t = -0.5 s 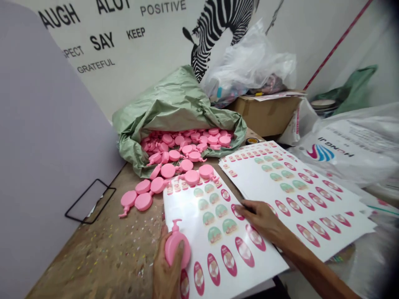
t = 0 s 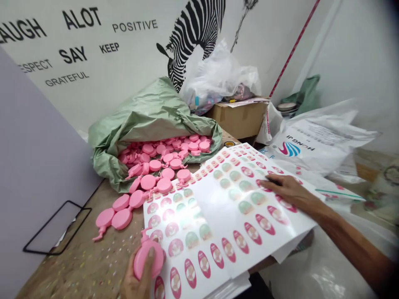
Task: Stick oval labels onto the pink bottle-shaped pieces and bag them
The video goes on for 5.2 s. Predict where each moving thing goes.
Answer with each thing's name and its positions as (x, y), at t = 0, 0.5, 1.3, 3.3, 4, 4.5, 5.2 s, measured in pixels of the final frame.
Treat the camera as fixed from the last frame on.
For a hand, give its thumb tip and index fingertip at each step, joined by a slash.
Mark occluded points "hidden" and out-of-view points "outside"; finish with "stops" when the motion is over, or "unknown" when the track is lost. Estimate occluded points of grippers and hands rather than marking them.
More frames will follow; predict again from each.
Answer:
partly used sticker sheet: (240, 208) (261, 190) (220, 202) stops
small black tool: (272, 179) (290, 174) (186, 236) (179, 251) (176, 251) (175, 198) (164, 181)
pink bottle-shaped piece: (159, 263) (163, 259) (158, 274) (160, 266) (154, 268) (126, 279) (103, 261)
pink oval label: (175, 247) (175, 247) (175, 247) (158, 267) (155, 268) (127, 279) (103, 261)
right hand: (258, 180)/(264, 186) (279, 171)/(286, 172) (183, 236)/(184, 235) (164, 257)/(164, 252) (164, 257)/(163, 250) (162, 211)/(168, 196) (163, 195)/(166, 181)

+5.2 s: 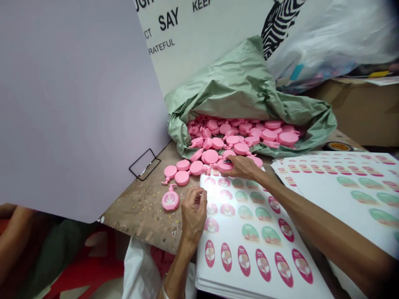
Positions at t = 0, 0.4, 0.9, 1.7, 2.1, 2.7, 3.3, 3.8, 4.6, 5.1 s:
small black tool: (227, 160) (239, 211) (227, 222) (223, 228) (241, 208) (245, 212) (245, 214) (245, 213) (240, 188) (210, 168)
pink bottle-shaped piece: (224, 164) (216, 198) (195, 213) (203, 203) (213, 210) (221, 213) (221, 215) (221, 214) (214, 220) (179, 206)
pink oval label: (212, 225) (212, 225) (212, 225) (208, 225) (220, 210) (222, 212) (222, 214) (222, 214) (214, 220) (179, 205)
left hand: (204, 193)/(207, 194) (218, 189)/(223, 184) (197, 203)/(199, 201) (205, 195)/(207, 195) (203, 193)/(214, 189) (209, 194)/(218, 188) (206, 194)/(226, 199) (207, 194)/(224, 197) (227, 227)/(220, 207) (178, 201)/(173, 193)
right hand: (223, 173)/(228, 162) (222, 193)/(230, 208) (224, 220)/(225, 223) (217, 227)/(223, 230) (232, 208)/(228, 202) (233, 212)/(229, 205) (233, 213)/(229, 209) (234, 213)/(230, 207) (226, 199)/(234, 178) (204, 171)/(210, 175)

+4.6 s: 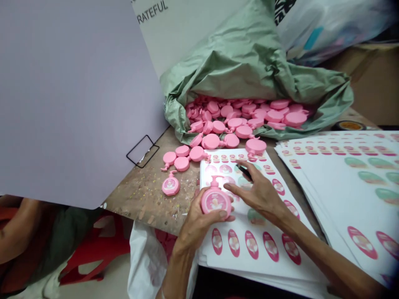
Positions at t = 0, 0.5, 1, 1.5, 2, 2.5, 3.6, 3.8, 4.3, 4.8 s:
small black tool: (244, 171) (211, 152) (242, 176) (248, 192) (264, 187) (254, 190) (247, 188) (236, 175) (191, 159) (220, 161)
pink bottle-shaped piece: (216, 203) (180, 190) (178, 186) stops
pink bottle-shaped piece: (197, 153) (197, 153) (203, 190) (213, 189) (213, 187) (224, 193) (223, 194) (223, 197) (183, 201) (179, 204)
pink bottle-shaped piece: (181, 164) (181, 164) (181, 164) (181, 164) (181, 164) (181, 164) (181, 164) (181, 164) (181, 164) (196, 183)
pink oval label: (216, 203) (180, 189) (178, 185) stops
pink oval label: (230, 195) (230, 195) (230, 195) (230, 195) (237, 190) (227, 193) (223, 194) (222, 196) (182, 199) hidden
left hand: (229, 210)/(221, 190) (178, 186)/(173, 178) (210, 184)/(214, 182) (216, 183)/(214, 180) (212, 181)/(212, 176) (208, 180)/(224, 177) (230, 191)/(227, 181) (234, 201)/(225, 186) (186, 194)/(181, 191) (201, 179)/(199, 172)
right hand: (228, 183)/(237, 161) (206, 155)/(211, 159) (243, 174)/(242, 178) (243, 191)/(245, 195) (244, 187)/(243, 184) (236, 188)/(232, 185) (233, 187)/(233, 181) (223, 187)/(231, 164) (192, 158)/(188, 156) (218, 163)/(218, 167)

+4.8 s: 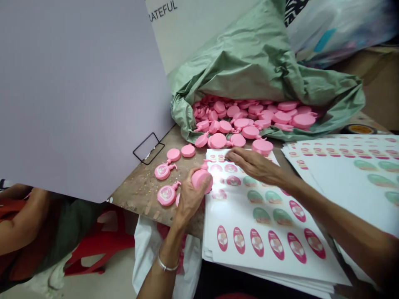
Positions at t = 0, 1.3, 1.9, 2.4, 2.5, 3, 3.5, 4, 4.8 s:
small black tool: (228, 159) (254, 176) (257, 181) (257, 181) (257, 181) (251, 167) (273, 140) (254, 165) (250, 168)
pink bottle-shaped piece: (201, 180) (224, 179) (228, 182) (227, 182) (228, 182) (233, 188) (188, 175) (183, 168) (183, 168)
pink bottle-shaped piece: (262, 147) (262, 147) (262, 147) (262, 147) (262, 147) (262, 147) (259, 147) (245, 171) (219, 174)
pink oval label: (219, 194) (230, 176) (230, 182) (229, 181) (229, 181) (233, 187) (203, 175) (183, 167) (183, 167)
left hand: (209, 175)/(206, 169) (212, 163)/(231, 167) (214, 164)/(235, 169) (214, 163)/(234, 167) (214, 163)/(235, 169) (251, 196)/(240, 178) (202, 170)/(196, 164) (241, 177)/(240, 178) (225, 165)/(223, 168)
right hand: (227, 160)/(225, 165) (241, 175)/(236, 170) (244, 180)/(239, 177) (243, 180)/(239, 176) (243, 180)/(239, 176) (237, 179)/(245, 155) (259, 145)/(269, 142) (247, 180)/(244, 162) (246, 168)/(247, 170)

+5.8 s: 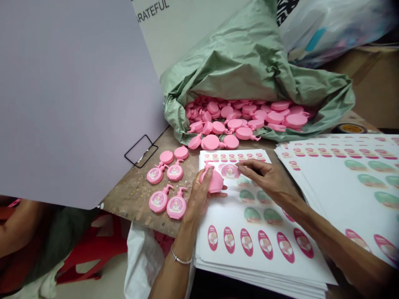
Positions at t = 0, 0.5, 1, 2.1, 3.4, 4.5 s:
small black tool: (251, 169) (247, 182) stops
pink bottle-shaped piece: (212, 180) (218, 187) stops
pink oval label: (230, 171) (220, 187) stops
left hand: (212, 169)/(215, 169) (204, 170)/(224, 173) (203, 170)/(219, 170) stops
right hand: (237, 169)/(237, 170) (228, 182)/(225, 180) (227, 182)/(225, 179) stops

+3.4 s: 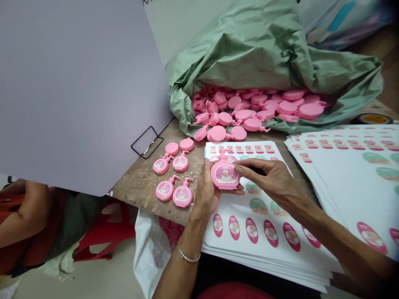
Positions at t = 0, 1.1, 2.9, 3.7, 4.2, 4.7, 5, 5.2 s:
small black tool: (256, 170) (256, 170) (240, 170) (230, 165) stops
pink bottle-shaped piece: (225, 174) (226, 174) (182, 171) stops
pink bottle-shaped piece: (172, 148) (172, 148) (217, 173) (209, 175) (209, 177) stops
left hand: (209, 158)/(226, 158) (208, 158)/(227, 158) (206, 159)/(212, 161) (213, 164)/(211, 162) (211, 167)/(211, 165) (210, 167)/(213, 164) unknown
right hand: (234, 168)/(233, 167) (234, 168)/(234, 166) (225, 176)/(222, 162) (227, 164)/(228, 165) (228, 166)/(229, 169) (222, 168)/(226, 167) (222, 167)/(227, 167) (219, 167)/(226, 169)

